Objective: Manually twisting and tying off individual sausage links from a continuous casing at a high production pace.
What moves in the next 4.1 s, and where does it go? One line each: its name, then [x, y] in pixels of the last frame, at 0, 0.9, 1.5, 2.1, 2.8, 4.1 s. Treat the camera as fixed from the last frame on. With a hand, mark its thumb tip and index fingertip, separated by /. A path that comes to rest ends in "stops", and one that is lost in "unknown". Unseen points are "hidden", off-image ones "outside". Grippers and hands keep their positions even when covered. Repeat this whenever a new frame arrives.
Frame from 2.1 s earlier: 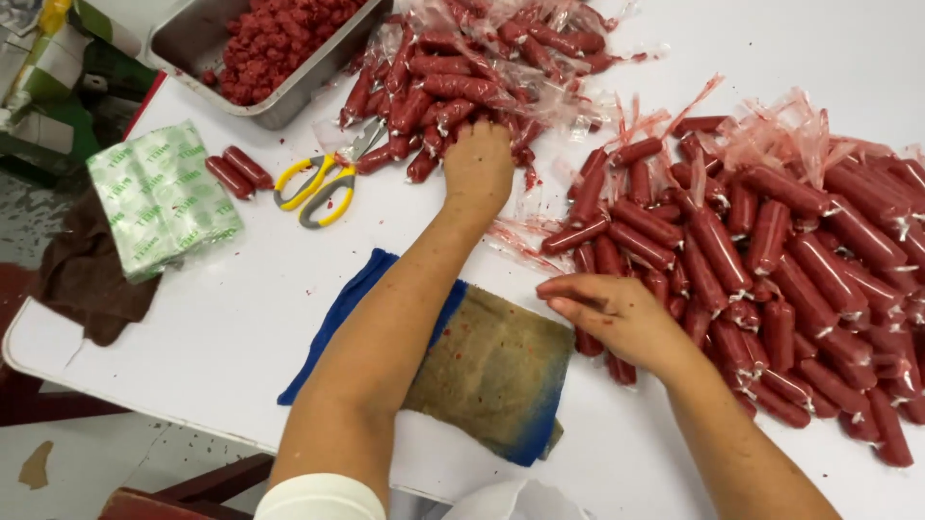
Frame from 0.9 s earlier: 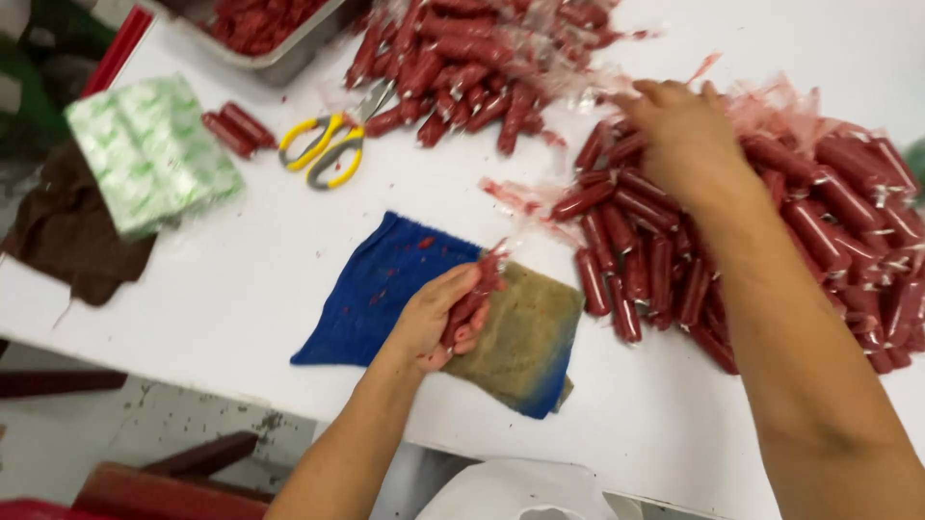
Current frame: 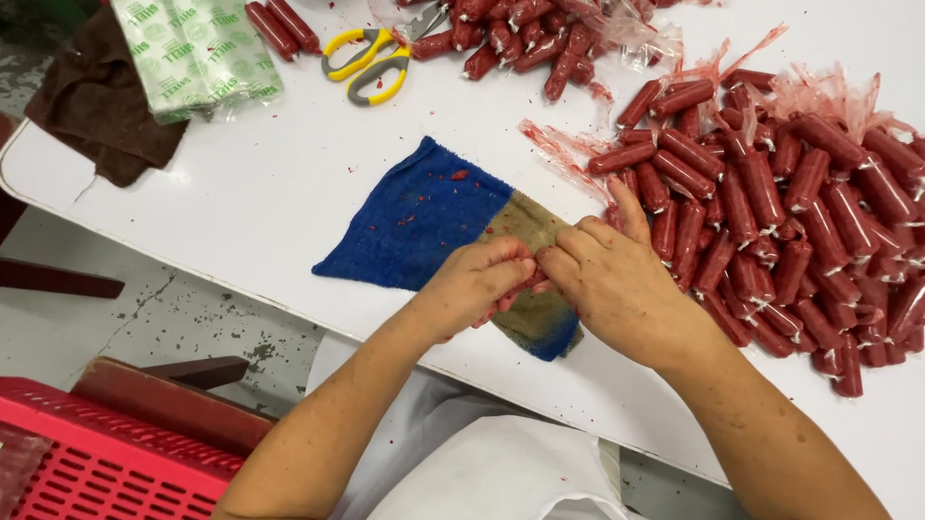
red sausage in clear casing: [517, 286] [483, 266] [405, 276] [464, 282] [526, 289] hidden
left hand: [528, 265]/[520, 286] [487, 298]/[488, 205] [375, 235]/[384, 245] [446, 178]/[456, 178] [508, 358]/[511, 372] [543, 296]/[538, 276]
right hand: [541, 275]/[562, 273] [528, 250]/[508, 255] outside [453, 193]/[409, 190] [543, 341]/[522, 353] [546, 281]/[539, 270]

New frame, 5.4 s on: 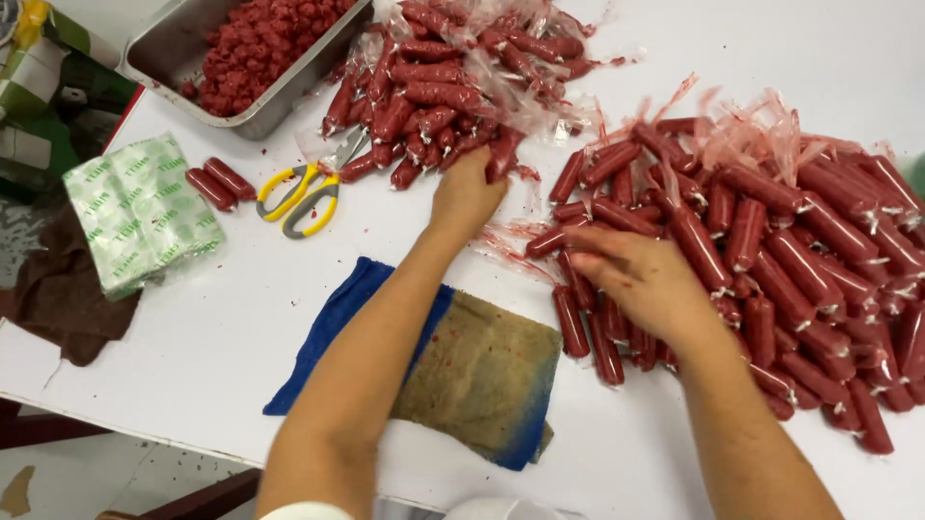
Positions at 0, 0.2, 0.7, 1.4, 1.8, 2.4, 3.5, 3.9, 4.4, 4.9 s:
red sausage in clear casing: [502, 155] [530, 271] [496, 359] [500, 376] [492, 391] [455, 394] [355, 359] [311, 344] [393, 471] [479, 467]
left hand: [507, 187]/[496, 175] [521, 306]/[520, 280] [492, 300]/[512, 337] [490, 377]/[453, 301] [495, 409]/[483, 403] [479, 422]/[472, 376] [268, 357]/[287, 347] [273, 313]/[299, 298] [354, 459]/[379, 427] [445, 501]/[456, 501]
right hand: [575, 260]/[572, 226] [569, 227]/[548, 210] [507, 343]/[495, 334] [520, 351]/[506, 353] [539, 423]/[535, 368] [461, 382]/[463, 378] unknown

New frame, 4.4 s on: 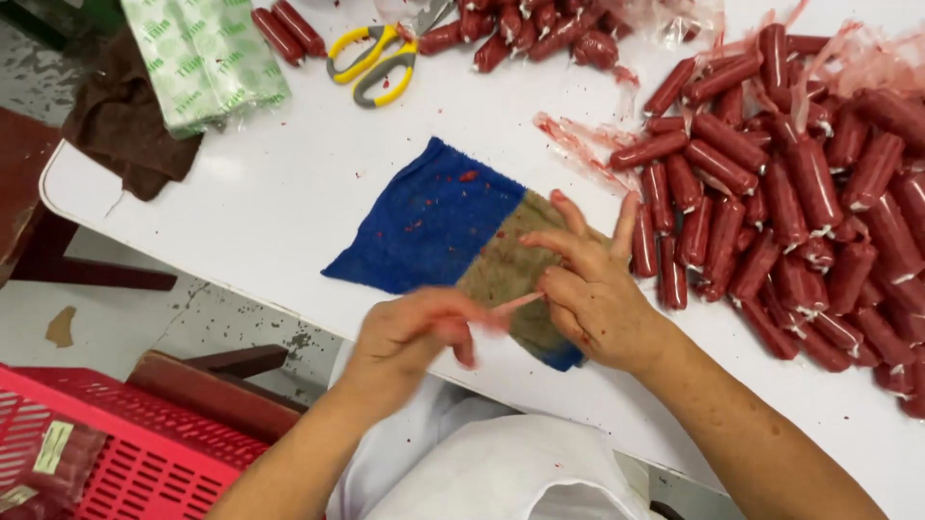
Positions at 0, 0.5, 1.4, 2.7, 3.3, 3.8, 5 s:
red sausage in clear casing: [462, 347] [543, 361] [544, 313] [550, 341] hidden hidden hidden
red sausage in clear casing: hidden hidden hidden hidden hidden [612, 221] [466, 296]
left hand: [443, 320]/[462, 299] [505, 384]/[513, 388] [541, 306]/[538, 291] [515, 240]/[535, 245] [569, 3]/outside [607, 228]/[597, 249] [490, 330]/[499, 324]
right hand: [567, 285]/[552, 305] [556, 407]/[547, 416] [556, 304]/[544, 318] [547, 293]/[522, 313] [657, 212]/[651, 172] [752, 137]/[723, 109] [517, 270]/[505, 271]

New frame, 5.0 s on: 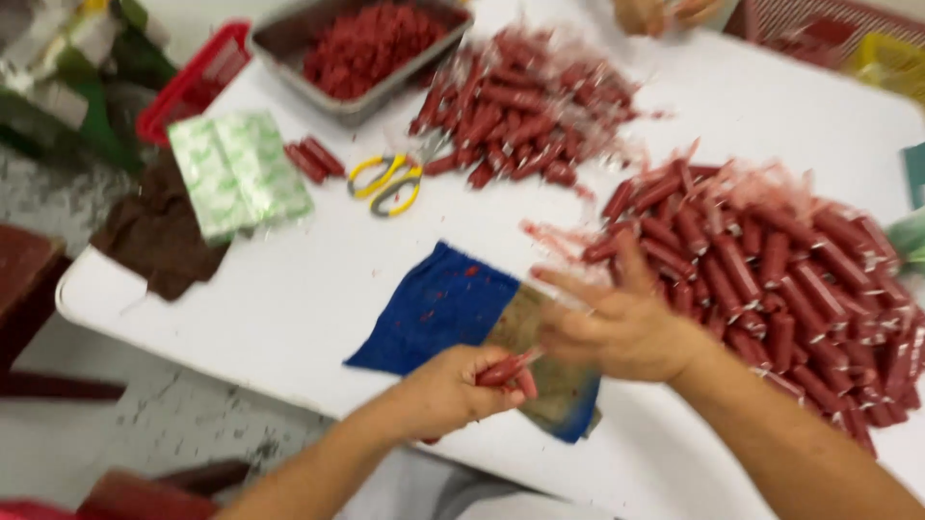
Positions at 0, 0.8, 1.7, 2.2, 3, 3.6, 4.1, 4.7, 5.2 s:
red sausage in clear casing: [499, 373] [445, 338] [481, 376] [548, 435] [552, 381] [569, 389] [572, 387] [672, 211] hidden
left hand: [524, 401]/[530, 396] [452, 335]/[465, 333] [489, 354]/[491, 335] [522, 453]/[532, 455] [545, 384]/[545, 405] [580, 397]/[558, 383] [580, 377]/[588, 378] [538, 223]/[541, 192] [573, 184]/[574, 183]
right hand: [550, 345]/[537, 347] outside [549, 351]/[537, 347] [575, 463]/[568, 478] [568, 389]/[560, 399] [574, 393]/[563, 382] [561, 379]/[565, 355] [664, 229]/[664, 224] [605, 347]/[597, 316]

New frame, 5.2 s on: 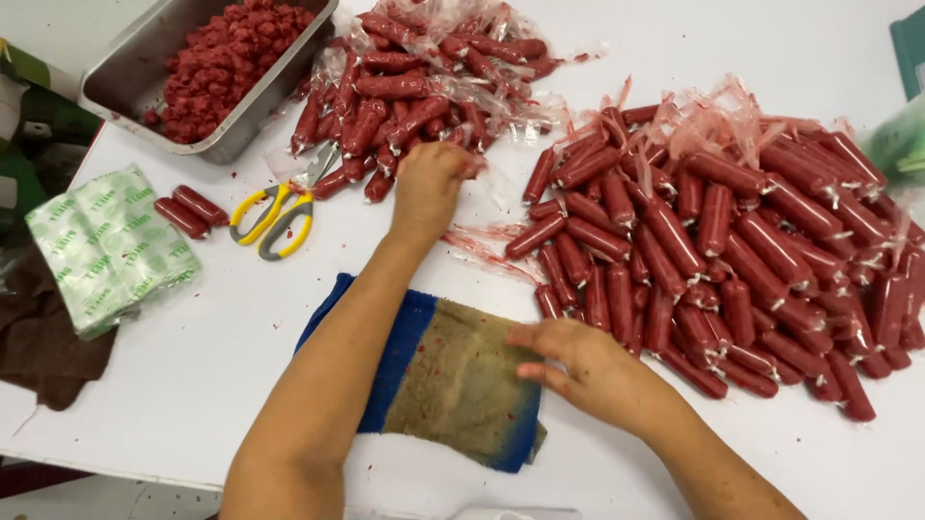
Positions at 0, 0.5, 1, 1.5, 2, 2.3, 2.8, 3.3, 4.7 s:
red sausage in clear casing: [467, 165] [456, 410] [441, 480] [425, 454] [384, 465] [330, 451] [262, 411] [359, 381] [398, 401]
left hand: [473, 173]/[476, 171] [477, 410]/[490, 388] [465, 484]/[464, 495] [452, 482]/[446, 445] [402, 514]/[428, 441] [335, 450]/[364, 425] [267, 344]/[258, 338] [339, 388]/[346, 379] [456, 413]/[461, 428]
right hand: [516, 370]/[507, 333] [531, 320]/[508, 335] [499, 473]/[454, 444] [483, 412]/[473, 436] [461, 401]/[456, 409] [409, 303]/[412, 295] [236, 234]/[187, 230] [390, 368]/[388, 381] [438, 405]/[440, 407]

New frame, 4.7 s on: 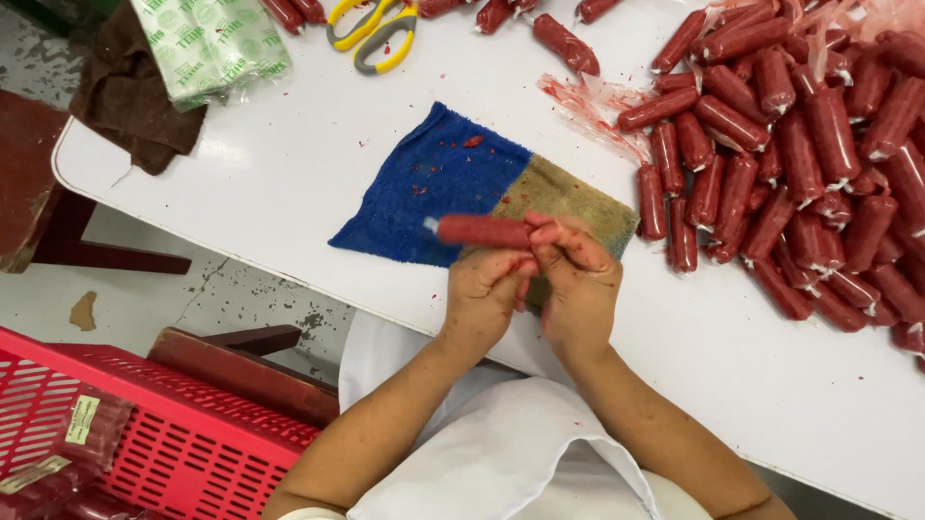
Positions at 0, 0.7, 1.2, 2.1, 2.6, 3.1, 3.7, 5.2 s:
red sausage in clear casing: [484, 231] [557, 268] [583, 231] hidden hidden hidden hidden hidden
red sausage in clear casing: [565, 45] [565, 45] [565, 45] [584, 1] [583, 261] [586, 255] [565, 260] [602, 259]
left hand: [535, 258]/[537, 274] [569, 310]/[556, 261] [582, 230]/[590, 221] [586, 39]/[581, 25] [574, 211]/[589, 179] [658, 188]/[669, 207] [510, 294]/[522, 311] [572, 284]/[571, 299]
right hand: [534, 236]/[532, 241] [572, 271]/[554, 279] [569, 235]/[600, 219] [617, 228]/[622, 175] [667, 144]/[663, 155] [632, 242]/[611, 224] [542, 314]/[540, 313] [579, 293]/[574, 298]

